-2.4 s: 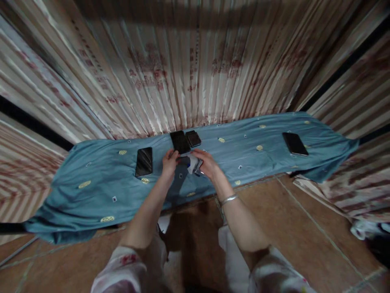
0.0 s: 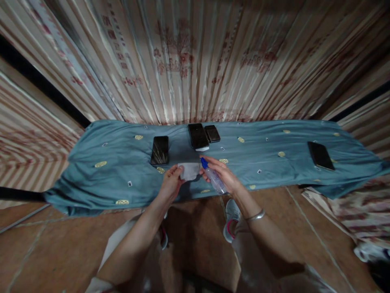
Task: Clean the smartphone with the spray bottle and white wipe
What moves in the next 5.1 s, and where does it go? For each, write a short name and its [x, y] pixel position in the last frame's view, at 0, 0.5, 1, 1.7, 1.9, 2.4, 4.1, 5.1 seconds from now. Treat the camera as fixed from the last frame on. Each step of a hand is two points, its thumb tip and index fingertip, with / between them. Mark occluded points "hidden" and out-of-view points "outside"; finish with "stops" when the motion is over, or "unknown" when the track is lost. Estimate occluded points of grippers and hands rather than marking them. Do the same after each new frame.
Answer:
white wipe: [190, 171] [186, 167] [190, 168] [193, 167] [192, 167] [191, 168] [198, 170] [199, 173]
small clear spray bottle with blue cap: [213, 177] [200, 179] [205, 174] [208, 173] [207, 173] [211, 164] stops
left hand: [187, 166]/[184, 167] [188, 164]/[186, 164] [191, 164]/[188, 165] [194, 164]/[191, 164] [193, 164]/[190, 164] [188, 164]/[185, 164] [169, 157]/[154, 143] unknown
right hand: [206, 165]/[200, 158] [195, 174]/[190, 161] [198, 174]/[194, 163] [200, 171]/[197, 162] [200, 173]/[197, 160] [208, 168]/[209, 154] [205, 170]/[203, 166] [206, 171]/[206, 170]

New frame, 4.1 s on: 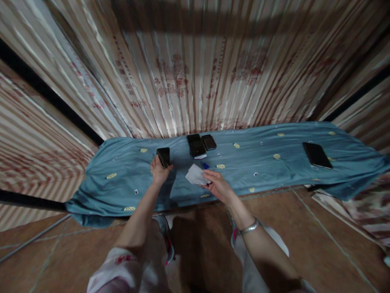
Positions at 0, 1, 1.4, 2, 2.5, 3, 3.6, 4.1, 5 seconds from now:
white wipe: [196, 175] [196, 178] [199, 172] [215, 159] [214, 156] [207, 156] [209, 157] [198, 163] [187, 183]
black smartphone with silver edge: [163, 158] [168, 158] [170, 159] [213, 185] [214, 183] [206, 186] [202, 186] [199, 188] [197, 179]
right hand: [201, 174]/[200, 172] [202, 175]/[203, 175] [205, 172]/[206, 171] [219, 162]/[215, 162] [219, 162]/[211, 159] [212, 162]/[203, 161] [214, 160]/[209, 155] [208, 173]/[196, 164] [195, 194]/[184, 186]

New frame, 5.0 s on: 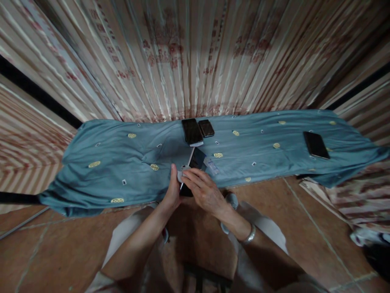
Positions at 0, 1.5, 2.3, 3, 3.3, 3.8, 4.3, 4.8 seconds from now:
white wipe: [182, 174] [212, 161] [202, 168] [201, 174] [201, 177] [201, 177] [196, 181] [204, 169]
black smartphone with silver edge: [193, 169] [198, 174] [190, 169] [189, 173] [181, 168] [178, 163] stops
left hand: [176, 164]/[193, 167] [194, 172]/[201, 174] [185, 165]/[195, 165] [187, 169]/[191, 165] [179, 164]/[183, 159] [183, 168]/[175, 154] [182, 166]/[171, 149] [179, 163]/[175, 154]
right hand: [190, 186]/[178, 177] [212, 160]/[208, 154] [201, 169]/[196, 167] [200, 174]/[195, 171] [200, 177]/[195, 174] [198, 176]/[196, 174] [197, 180]/[195, 178] [211, 169]/[208, 164]

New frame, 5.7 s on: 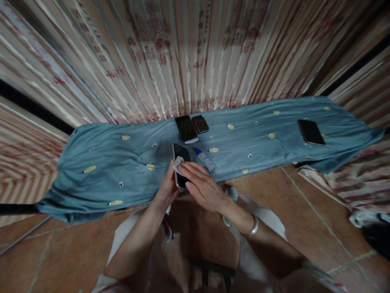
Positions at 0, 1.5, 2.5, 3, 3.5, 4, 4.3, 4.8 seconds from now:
white wipe: [179, 164] [196, 152] [191, 154] [183, 165] [180, 173] [180, 174] [182, 173] [183, 170]
black smartphone with silver edge: [182, 166] [190, 173] [193, 175] [186, 168] [182, 166] [178, 162] [176, 162] [179, 165]
left hand: [175, 160]/[183, 163] [186, 167]/[190, 162] [190, 167]/[193, 161] [180, 162]/[187, 165] [176, 158]/[185, 167] [170, 158]/[181, 158] [166, 160]/[181, 158] [168, 162]/[179, 161]
right hand: [187, 183]/[176, 168] [200, 165]/[193, 152] [197, 169]/[187, 155] [192, 178]/[179, 165] [192, 186]/[177, 175] [193, 185]/[176, 178] [193, 185]/[178, 176] [193, 183]/[179, 174]

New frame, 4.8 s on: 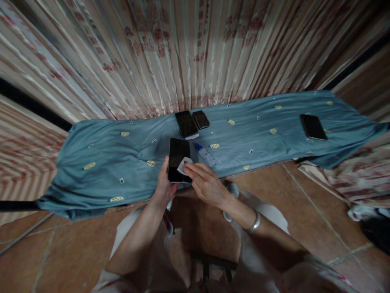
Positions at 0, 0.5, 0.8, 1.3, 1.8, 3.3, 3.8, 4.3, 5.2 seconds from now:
white wipe: [184, 166] [190, 156] [194, 151] [199, 149] [197, 147] [173, 174] [173, 175] [176, 174] [187, 157]
black smartphone with silver edge: [180, 160] [185, 164] [187, 165] [189, 168] [194, 174] [189, 161] [183, 160] [177, 159] [181, 163]
left hand: [168, 158]/[179, 157] [174, 160]/[186, 156] [178, 161]/[189, 158] [181, 164]/[193, 159] [187, 167]/[198, 165] [181, 162]/[187, 166] unknown
right hand: [194, 178]/[180, 169] [199, 170]/[186, 159] [202, 165]/[192, 153] [204, 161]/[195, 148] [203, 159]/[194, 146] [185, 189]/[170, 178] [186, 189]/[170, 181] [188, 188]/[173, 179] [198, 171]/[184, 159]

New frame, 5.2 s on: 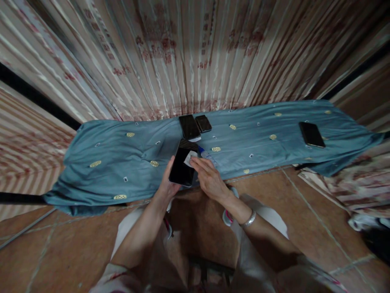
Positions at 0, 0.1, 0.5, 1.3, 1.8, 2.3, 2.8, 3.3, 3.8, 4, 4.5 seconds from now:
white wipe: [190, 158] [192, 157] [198, 151] [199, 147] [186, 156] [195, 149] [200, 144] [202, 149] [198, 157] [196, 160] [193, 168]
black smartphone with silver edge: [183, 164] [185, 164] [187, 166] [191, 169] [191, 170] [194, 174] [193, 170] [189, 166] [186, 162] [184, 161] [180, 158]
left hand: [175, 157]/[186, 154] [175, 158]/[186, 154] [178, 160]/[189, 159] [183, 163]/[195, 159] [177, 161]/[195, 160] [190, 164]/[198, 163] [187, 163]/[198, 163] [180, 160]/[193, 158] [177, 157]/[185, 157] [175, 156]/[185, 154] [170, 155]/[186, 154]
right hand: [200, 171]/[187, 160] [201, 170]/[189, 158] [207, 164]/[196, 152] [205, 161]/[194, 148] [195, 171]/[183, 160] [204, 159]/[191, 149] [208, 156]/[198, 144] [207, 157]/[199, 146] [203, 162]/[194, 154] [201, 165]/[191, 157] [198, 171]/[187, 164]

